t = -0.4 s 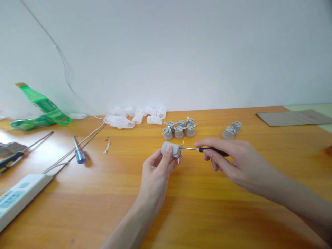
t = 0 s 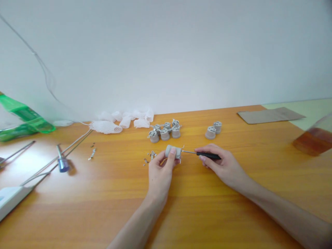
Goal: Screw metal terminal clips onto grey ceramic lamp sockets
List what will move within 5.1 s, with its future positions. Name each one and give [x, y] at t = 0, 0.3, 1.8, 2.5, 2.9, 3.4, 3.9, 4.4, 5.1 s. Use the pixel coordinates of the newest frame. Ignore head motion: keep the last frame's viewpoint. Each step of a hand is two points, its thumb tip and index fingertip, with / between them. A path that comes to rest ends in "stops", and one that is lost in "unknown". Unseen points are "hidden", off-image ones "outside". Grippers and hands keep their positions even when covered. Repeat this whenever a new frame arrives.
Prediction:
grey ceramic lamp socket with metal clip: [174, 152] [172, 153] [174, 156] [174, 155] [184, 160] [181, 164] stops
small black-handled screwdriver: [202, 154] [201, 155] [203, 159] [201, 160] [199, 161] [198, 161] hidden hidden hidden
left hand: [177, 149]/[179, 152] [176, 153]/[178, 156] [177, 156]/[178, 157] [177, 157]/[179, 157] [185, 167]/[186, 159] [185, 172]/[187, 169] stops
right hand: [199, 157]/[195, 154] [200, 154]/[198, 154] [200, 161]/[194, 159] [199, 161]/[193, 158] [196, 164]/[188, 163] stops

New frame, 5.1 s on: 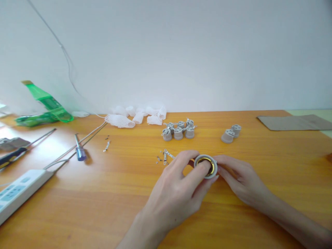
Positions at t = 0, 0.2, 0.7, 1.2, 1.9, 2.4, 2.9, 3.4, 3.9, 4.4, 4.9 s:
grey ceramic lamp socket with metal clip: [206, 167] [208, 167] [202, 165] [189, 154] [190, 156] [191, 160] [196, 158] [194, 157] [194, 158] [195, 158] [197, 155]
small black-handled screwdriver: hidden hidden hidden [218, 162] [217, 163] [217, 164] [221, 164] [219, 162] [220, 165] [220, 162] [220, 155]
left hand: [208, 176]/[210, 173] [209, 177]/[211, 170] [209, 175]/[211, 171] [189, 152]/[191, 154] [190, 154]/[190, 156] [193, 157]/[191, 158] [197, 157]/[195, 158] [196, 157]/[195, 159] [198, 158]/[196, 160] [200, 161]/[199, 159] [193, 157]/[195, 156]
right hand: [215, 169]/[207, 167] [215, 169]/[207, 167] [216, 169]/[207, 167] [219, 163]/[208, 161] [215, 159]/[213, 154] [217, 158]/[215, 157] [220, 155]/[216, 154] [221, 156]/[216, 155] [222, 156]/[215, 153] [222, 156]/[215, 153] [220, 158]/[216, 151]

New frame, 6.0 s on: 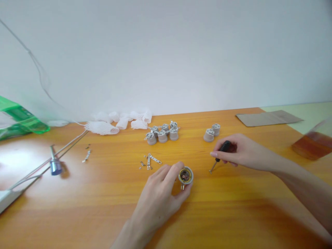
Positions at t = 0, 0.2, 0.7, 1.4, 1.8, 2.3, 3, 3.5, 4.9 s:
small black-handled screwdriver: [219, 156] [221, 153] [219, 153] [220, 157] [217, 159] [216, 162] [209, 167] [226, 156] [230, 154]
tiny metal screw: [210, 172] [210, 170] [202, 174] [199, 177] [191, 177] [190, 177] [184, 176] [201, 166] [204, 165]
left hand: [185, 181]/[186, 171] [187, 183]/[185, 172] [197, 190]/[189, 170] [199, 188]/[193, 168] [192, 179]/[197, 179] [191, 179]/[192, 181] [186, 181]/[186, 179] [189, 185]/[185, 171] [188, 187]/[185, 184]
right hand: [210, 157]/[215, 159] [211, 155]/[216, 158] [209, 157]/[213, 158] [211, 161]/[215, 161] [208, 159]/[212, 163] [204, 164]/[210, 169] [205, 171]/[198, 174] [222, 157]/[214, 161] [226, 156]/[220, 160]

